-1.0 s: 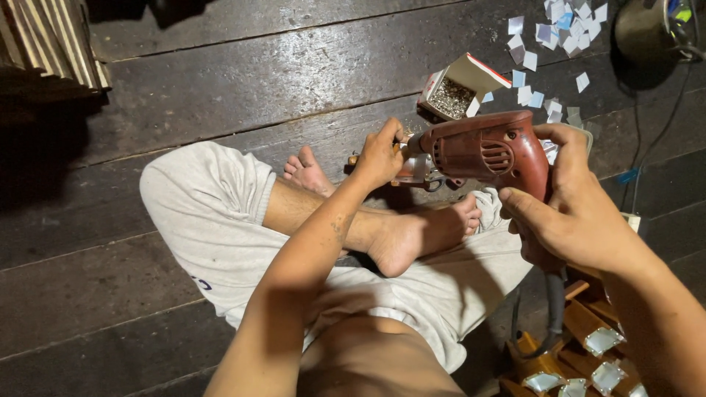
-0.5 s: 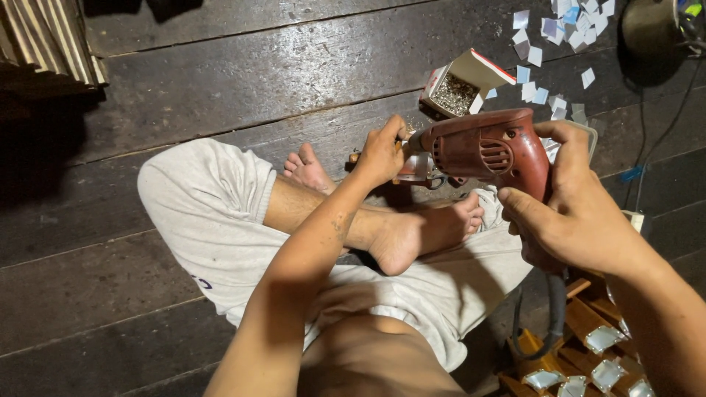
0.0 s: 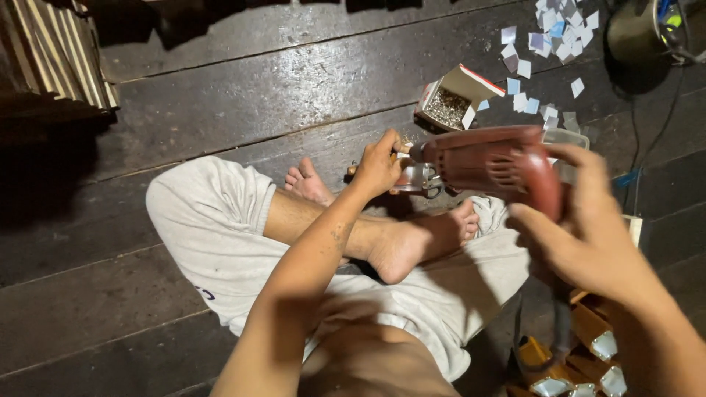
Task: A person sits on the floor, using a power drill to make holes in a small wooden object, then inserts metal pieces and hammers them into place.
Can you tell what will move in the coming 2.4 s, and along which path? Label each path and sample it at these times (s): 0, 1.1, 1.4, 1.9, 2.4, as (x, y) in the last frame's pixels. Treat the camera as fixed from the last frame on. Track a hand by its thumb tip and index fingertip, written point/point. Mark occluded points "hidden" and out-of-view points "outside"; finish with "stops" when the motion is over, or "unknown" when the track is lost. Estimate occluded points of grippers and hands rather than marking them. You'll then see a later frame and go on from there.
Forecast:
red power drill: (493, 165) (523, 317) (519, 324) (509, 342) (509, 342)
left hand: (396, 160)/(398, 150) (410, 162)/(402, 149) stops
right hand: (518, 215)/(552, 149) (517, 332)/(520, 336) (515, 172)/(522, 159) (441, 113)/(444, 105) (444, 109)/(447, 105)

